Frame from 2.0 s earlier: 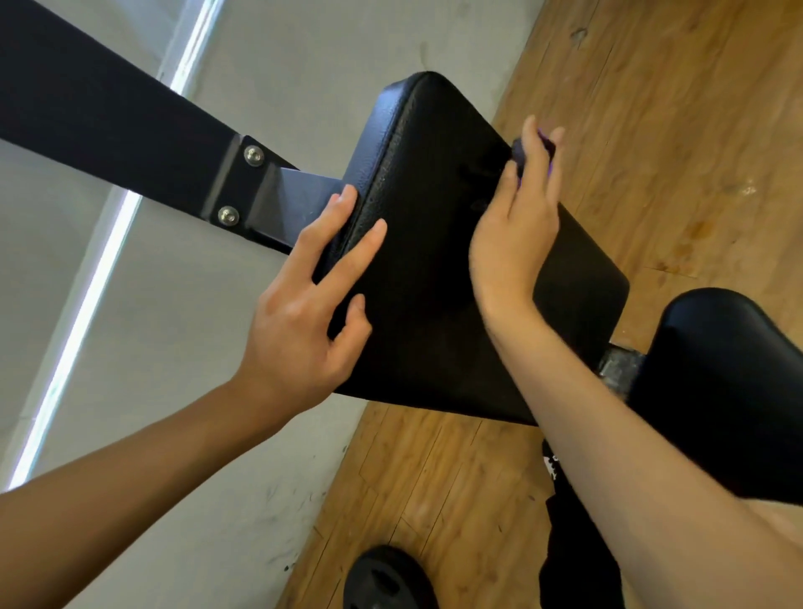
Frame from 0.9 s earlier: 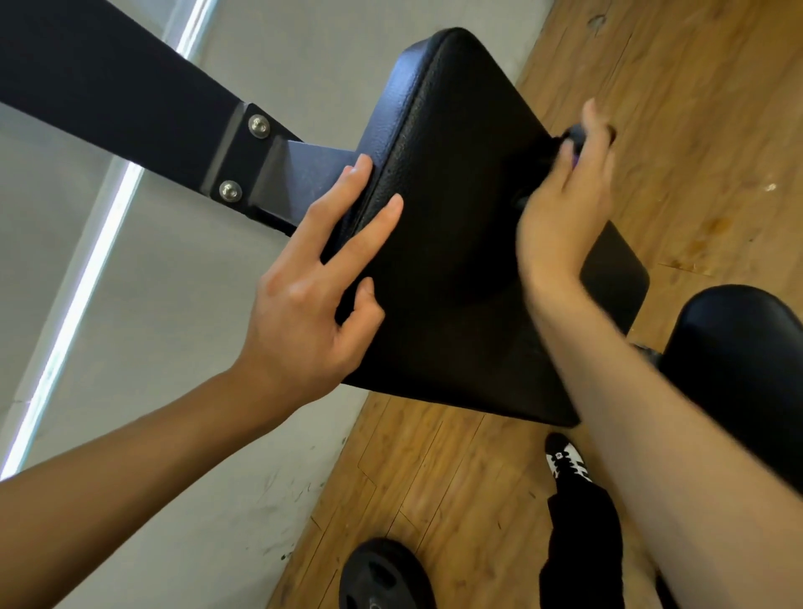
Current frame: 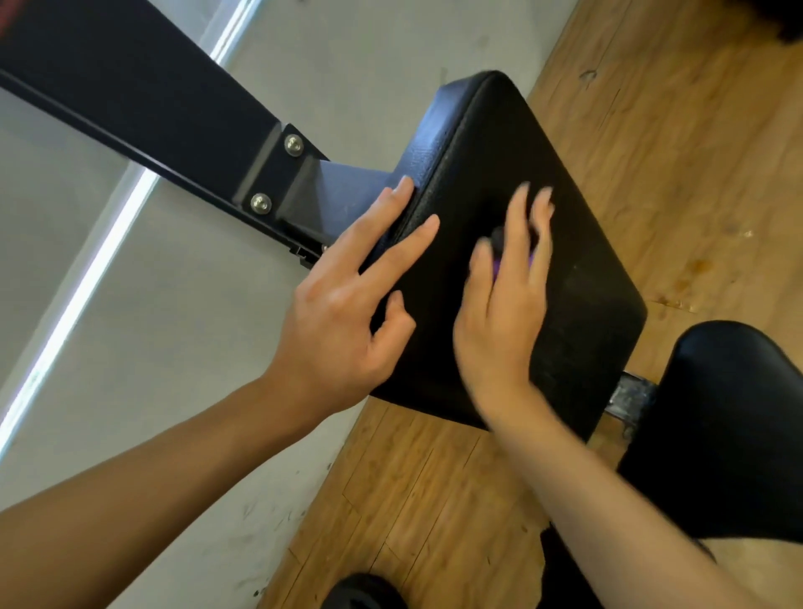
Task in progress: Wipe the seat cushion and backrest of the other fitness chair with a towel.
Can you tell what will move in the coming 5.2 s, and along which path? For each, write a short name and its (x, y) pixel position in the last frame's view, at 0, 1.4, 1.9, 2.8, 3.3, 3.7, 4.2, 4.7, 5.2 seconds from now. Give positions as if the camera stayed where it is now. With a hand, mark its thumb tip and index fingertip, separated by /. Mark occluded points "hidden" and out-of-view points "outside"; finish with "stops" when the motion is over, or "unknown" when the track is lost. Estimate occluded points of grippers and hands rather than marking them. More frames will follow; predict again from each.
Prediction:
purple and black towel: (508, 249) (489, 336) (537, 275) (587, 197) (565, 289) (531, 363) (577, 242) (565, 304) (575, 304)
left hand: (392, 285)/(419, 220) (380, 274)/(407, 207) (387, 277)/(406, 208) (391, 287)/(407, 212) (458, 311)/(470, 246) (518, 316)/(527, 251) (521, 318)/(543, 245) (525, 328)/(551, 252) (530, 325)/(551, 250)
right hand: (485, 235)/(523, 183) (460, 333)/(484, 280) (512, 277)/(533, 231) (573, 187)/(600, 151) (539, 295)/(581, 245) (498, 373)/(538, 321) (554, 273)/(578, 231) (541, 301)/(568, 263) (555, 304)/(580, 266)

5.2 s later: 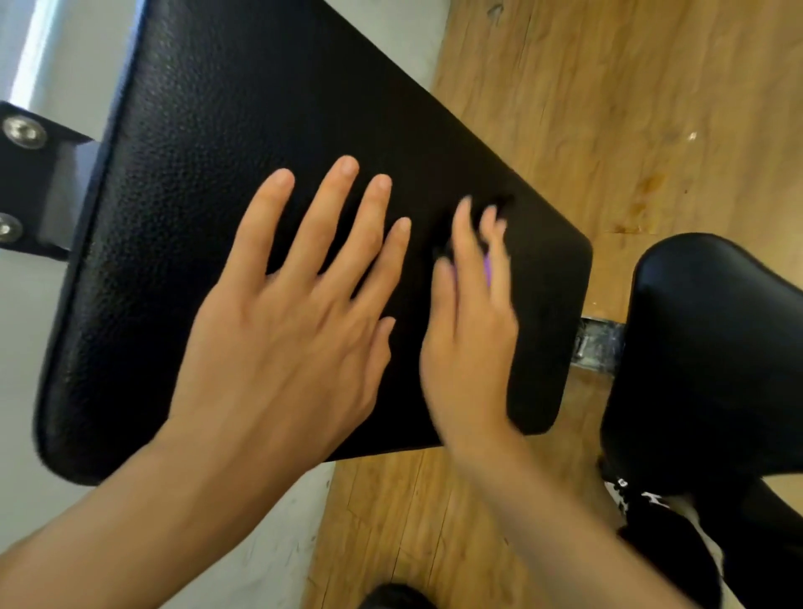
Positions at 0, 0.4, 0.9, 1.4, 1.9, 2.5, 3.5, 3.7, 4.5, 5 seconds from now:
purple and black towel: (474, 259) (492, 143) (488, 246) (484, 357) (480, 375) (486, 301) (492, 297) (515, 162) (482, 355) (511, 367)
left hand: (398, 305)/(401, 191) (401, 304)/(406, 188) (405, 303)/(411, 188) (410, 303)/(406, 190) (409, 307)/(409, 187) (416, 312)/(414, 189) (424, 323)/(424, 200) (425, 319)/(424, 201) (432, 337)/(437, 216) (439, 339)/(445, 218)
right hand: (448, 265)/(469, 206) (492, 135)/(515, 84) (489, 171)/(508, 127) (449, 367)/(479, 305) (446, 380)/(444, 324) (456, 303)/(457, 247) (462, 293)/(462, 230) (497, 168)/(503, 103) (451, 351)/(456, 291) (486, 368)/(495, 313)

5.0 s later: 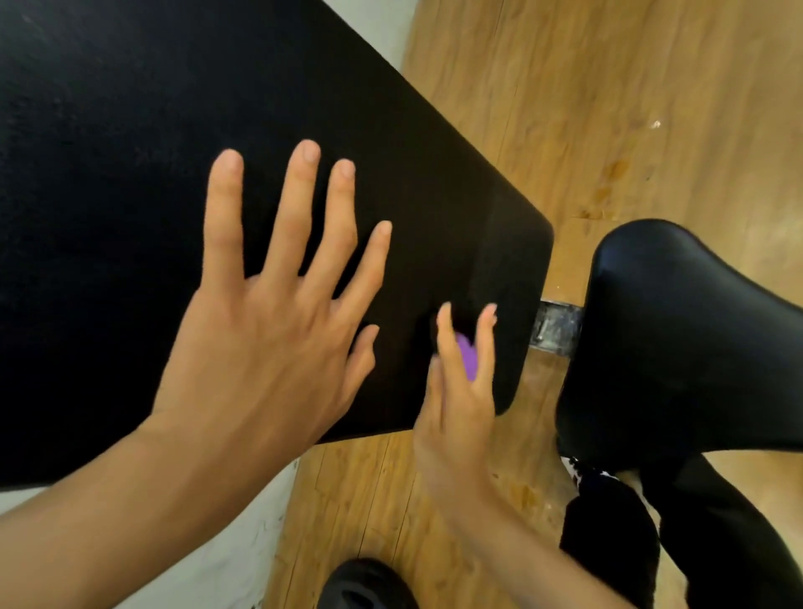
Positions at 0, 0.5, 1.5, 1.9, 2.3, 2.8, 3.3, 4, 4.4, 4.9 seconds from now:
purple and black towel: (460, 353) (473, 327) (469, 391) (487, 307) (522, 191) (526, 178) (522, 190) (483, 373) (536, 253) (538, 239)
left hand: (380, 324)/(385, 192) (415, 320)/(429, 203) (431, 323)/(446, 212) (437, 328)/(451, 217) (439, 334)/(458, 223) (443, 332)/(460, 228) (443, 334)/(462, 228) (447, 333)/(465, 228) (445, 338)/(473, 238) (447, 336)/(472, 237)
right hand: (436, 354)/(445, 297) (451, 329)/(462, 273) (443, 398)/(451, 345) (471, 313)/(480, 259) (505, 197)/(510, 154) (520, 186)/(530, 142) (505, 195)/(515, 150) (460, 376)/(475, 323) (520, 255)/(535, 212) (519, 247)/(532, 203)

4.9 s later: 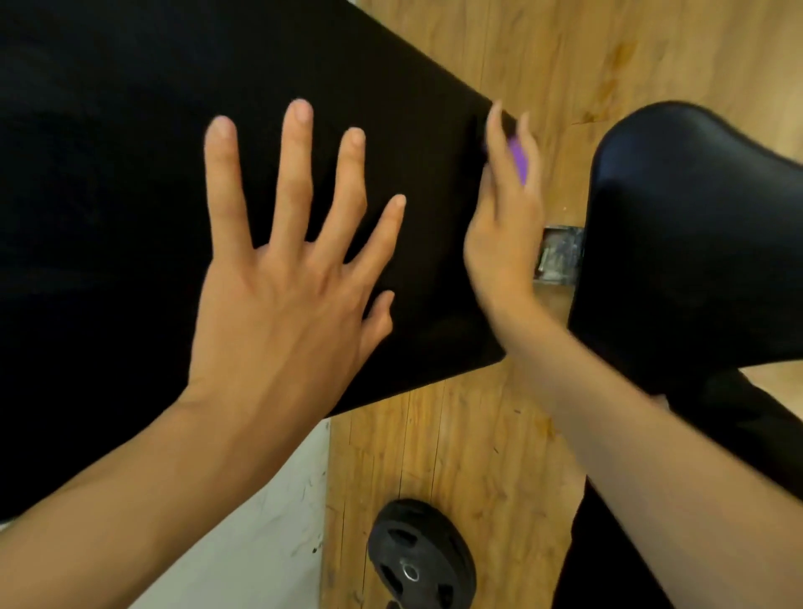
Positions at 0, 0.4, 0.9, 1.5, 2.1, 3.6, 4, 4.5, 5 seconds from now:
purple and black towel: (509, 153) (469, 85) (498, 140) (501, 239) (509, 293) (541, 248) (554, 171) (540, 158) (520, 172)
left hand: (400, 292)/(406, 165) (404, 291)/(411, 163) (405, 288)/(408, 166) (466, 266)/(465, 141) (470, 266)/(467, 148) (465, 269)/(467, 151) (468, 271)/(467, 155) stops
right hand: (488, 168)/(497, 108) (454, 100)/(464, 24) (482, 149)/(499, 79) (485, 257)/(483, 206) (484, 296)/(493, 247) (524, 250)/(534, 207) (540, 174)/(547, 133) (517, 169)/(523, 120) (494, 194)/(506, 141)

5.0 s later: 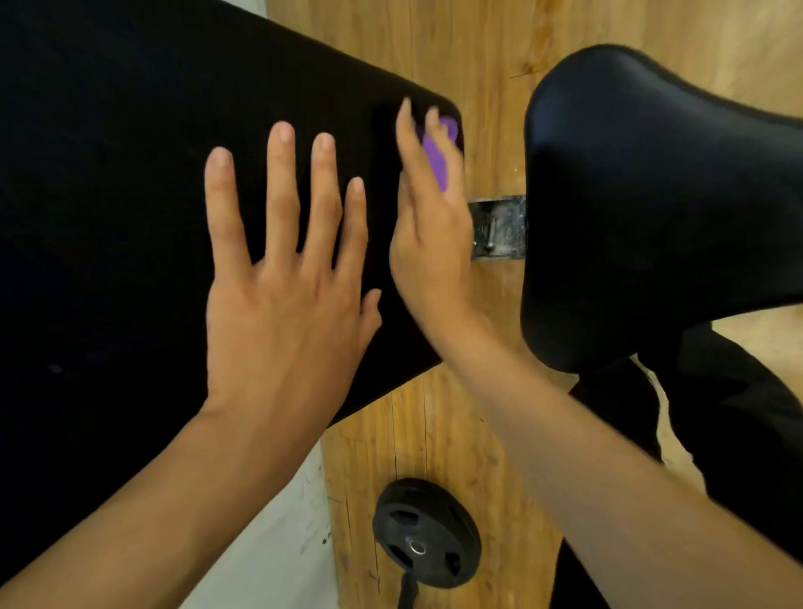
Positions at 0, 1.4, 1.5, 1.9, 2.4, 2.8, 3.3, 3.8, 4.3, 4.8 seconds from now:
purple and black towel: (434, 151) (465, 107) (463, 209) (477, 168) (481, 251) (474, 180) (477, 167) (472, 268) (470, 292) (436, 154)
left hand: (388, 278)/(358, 150) (383, 274)/(362, 153) (379, 273)/(361, 149) (384, 268)/(365, 144) (391, 269)/(370, 144) (393, 269)/(369, 146) (395, 270)/(370, 146) (396, 269)/(372, 145) (395, 271)/(372, 152) (374, 288)/(336, 156)
right hand: (409, 179)/(413, 116) (454, 105)/(460, 63) (451, 221)/(458, 171) (457, 177)/(465, 138) (467, 255)/(459, 228) (466, 187)/(461, 161) (463, 170)/(463, 139) (449, 276)/(468, 227) (465, 299)/(465, 271) (407, 172)/(422, 113)

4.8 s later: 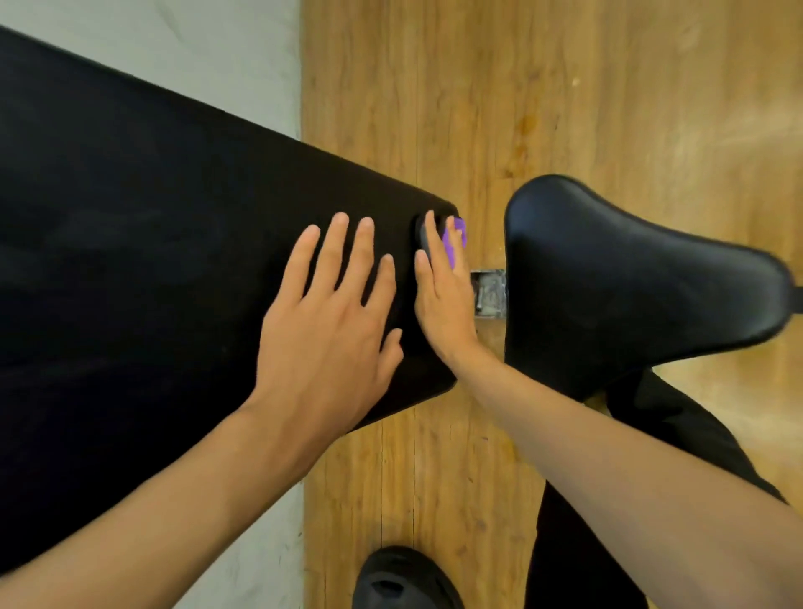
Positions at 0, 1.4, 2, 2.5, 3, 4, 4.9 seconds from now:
purple and black towel: (443, 239) (408, 250) (412, 286) (244, 187) (76, 352) (188, 310) (263, 272)
left hand: (406, 319)/(388, 239) outside outside outside outside outside outside
right hand: (423, 249)/(434, 213) (387, 272)/(396, 232) (391, 303)/(399, 259) (238, 222)/(228, 149) (88, 408)/(8, 327) (183, 365)/(165, 286) (159, 341)/(223, 222)

